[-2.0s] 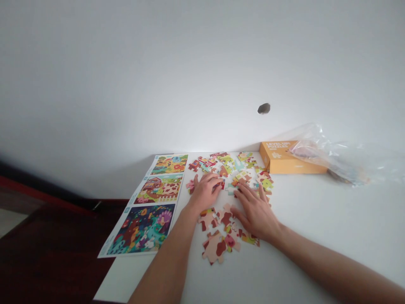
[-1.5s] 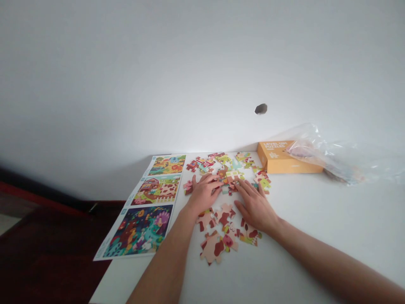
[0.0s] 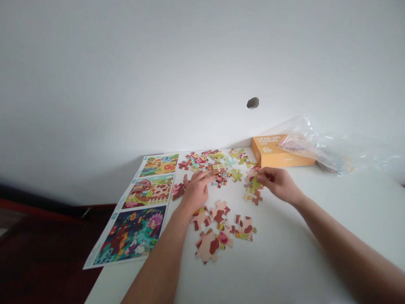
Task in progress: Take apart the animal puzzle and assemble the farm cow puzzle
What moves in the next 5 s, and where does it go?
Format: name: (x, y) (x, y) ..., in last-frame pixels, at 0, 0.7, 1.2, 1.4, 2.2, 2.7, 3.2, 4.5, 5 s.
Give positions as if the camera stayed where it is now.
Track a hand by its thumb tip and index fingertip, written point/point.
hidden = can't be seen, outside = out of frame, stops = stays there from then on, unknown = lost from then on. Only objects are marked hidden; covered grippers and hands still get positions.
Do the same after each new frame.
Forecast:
green and pink puzzle piece: (255, 179) (272, 223) stops
cow face puzzle piece: (225, 236) (225, 236) (225, 236) (225, 236) (224, 235) (220, 231) (230, 225) stops
light green puzzle piece: (235, 174) (235, 174) (238, 175) (237, 182) (233, 193) (236, 196) (229, 204) stops
spotted cow puzzle piece with grass edge: (245, 228) (245, 228) (245, 228) (245, 228) (250, 232) (262, 232) stops
pink puzzle piece with brown patches: (220, 211) (220, 211) (220, 211) (220, 211) (223, 216) (201, 204) stops
pink, brown and green puzzle piece: (201, 219) (201, 219) (201, 219) (201, 219) (188, 216) (180, 215) stops
left hand: (203, 185)/(217, 178) (206, 188)/(221, 184) (216, 189)/(218, 183) (214, 187)/(217, 182) (222, 207)/(230, 201) (210, 237)/(210, 212) (230, 253)/(234, 231) (233, 291)/(244, 279) outside/(232, 287)
right hand: (258, 178)/(259, 184) (251, 189)/(248, 185) (241, 189)/(240, 183) (242, 188)/(242, 189) (244, 225)/(234, 189) (254, 222)/(235, 198) (235, 212)/(231, 208) (244, 198)/(230, 196) (254, 188)/(242, 188)

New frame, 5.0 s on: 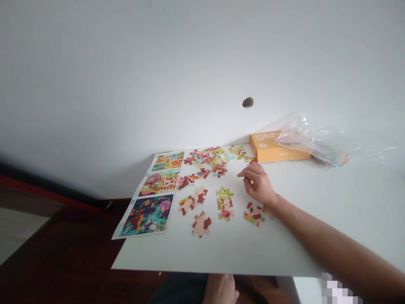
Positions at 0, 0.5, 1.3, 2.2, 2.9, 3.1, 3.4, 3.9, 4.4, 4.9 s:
cow face puzzle piece: (226, 210) (226, 210) (226, 210) (226, 210) (226, 210) (226, 210) (223, 211) (223, 204) stops
light green puzzle piece: (225, 195) (225, 195) (225, 195) (225, 195) (225, 195) (225, 195) (224, 194) (220, 189) (218, 188) (221, 190)
spotted cow puzzle piece with grass edge: (254, 214) (254, 214) (254, 214) (244, 204) (237, 201) (238, 201) (235, 199) (235, 194) (237, 191) (239, 189)
left hand: (235, 292)/(231, 269) (233, 279)/(217, 270) (285, 296)/(280, 300) (225, 185)/(226, 188) (231, 189)/(234, 187) (235, 196)/(238, 191) (230, 201)/(238, 191) (228, 194)/(235, 191) (227, 197)/(227, 186) (221, 193)/(226, 184)
right hand: (248, 179)/(237, 179) (249, 178)/(241, 179) (259, 178)/(252, 177) (241, 199)/(247, 195) (243, 184)/(241, 178) (245, 182)/(240, 176) (241, 199)/(234, 181) (240, 193)/(239, 189) (240, 196)/(238, 187) (241, 195)/(238, 192)

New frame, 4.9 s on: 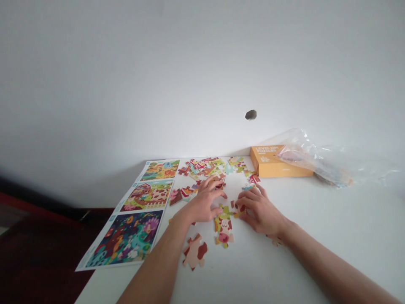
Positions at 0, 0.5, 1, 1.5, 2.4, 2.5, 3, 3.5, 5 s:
spotted cow puzzle piece with grass edge: (240, 208) (242, 209) (240, 213) (239, 211) (240, 217) stops
green and brown fence puzzle piece: hidden hidden hidden hidden (258, 201) (258, 201) (256, 201) (248, 240) (245, 245)
left hand: (219, 210)/(225, 200) (219, 211)/(226, 204) (221, 211)/(227, 202) (227, 219)/(228, 200) (223, 217)/(227, 202) (223, 209)/(226, 199) (220, 200)/(223, 191) (225, 208)/(225, 190) (205, 186)/(198, 182)
right hand: (242, 215)/(239, 211) (241, 219)/(236, 204) (238, 220)/(231, 210) (239, 221)/(234, 206) (256, 208)/(250, 196) (259, 204)/(255, 195) (258, 200)/(254, 194) (247, 235)/(247, 235) (248, 197)/(245, 189)

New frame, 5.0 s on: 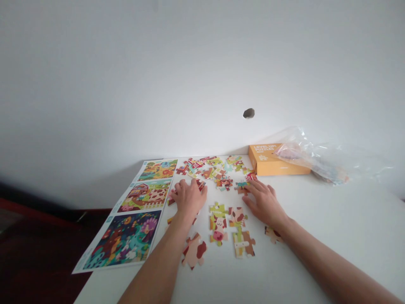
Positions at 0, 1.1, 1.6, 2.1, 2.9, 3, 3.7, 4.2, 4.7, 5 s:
left hand: (204, 186)/(196, 182) (208, 186)/(207, 179) (211, 189)/(210, 182) (201, 184)/(199, 175) (197, 185)/(199, 175) (196, 187)/(200, 174) (206, 185)/(204, 174) (210, 187)/(205, 174) (210, 185)/(203, 172) (196, 180)/(194, 178)

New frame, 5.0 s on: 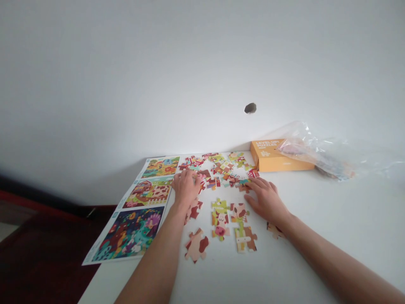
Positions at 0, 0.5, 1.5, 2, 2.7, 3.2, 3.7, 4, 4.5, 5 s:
white fence post puzzle piece: hidden hidden (196, 178) (197, 178) (216, 177) (239, 195) (240, 213) (227, 255) stops
left hand: (198, 177)/(195, 175) (195, 177)/(192, 173) (194, 182)/(197, 171) (196, 180)/(196, 169) (217, 179)/(215, 174) (223, 195)/(225, 194) (223, 214)/(226, 204) (223, 207)/(226, 200) (221, 211)/(223, 201) (221, 205)/(223, 199)
right hand: (248, 195)/(245, 185) (248, 195)/(245, 185) (248, 195)/(246, 184) (248, 195)/(245, 185) (246, 193)/(244, 183) (246, 197)/(248, 203) (243, 207)/(244, 212) (230, 246)/(230, 243) (242, 213)/(240, 205) (243, 210)/(242, 201)

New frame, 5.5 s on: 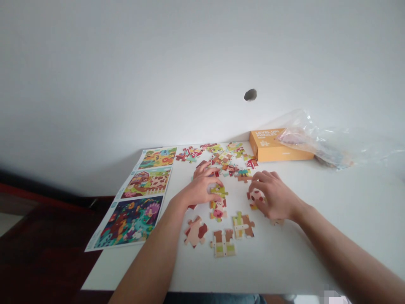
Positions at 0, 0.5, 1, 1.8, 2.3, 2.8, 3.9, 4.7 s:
green and brown fence puzzle piece: (243, 225) (243, 220) (242, 212) (245, 213) (244, 214) hidden hidden hidden
white fence post puzzle piece: (223, 243) (223, 243) (223, 243) (223, 243) (223, 243) (223, 243) (225, 242) (226, 232)
right hand: (257, 201)/(252, 196) (243, 231)/(240, 216) (241, 221)/(238, 207) (246, 210)/(242, 202) (252, 217)/(246, 206) (241, 248)/(231, 220) (241, 251)/(237, 231) (240, 243)/(236, 226)

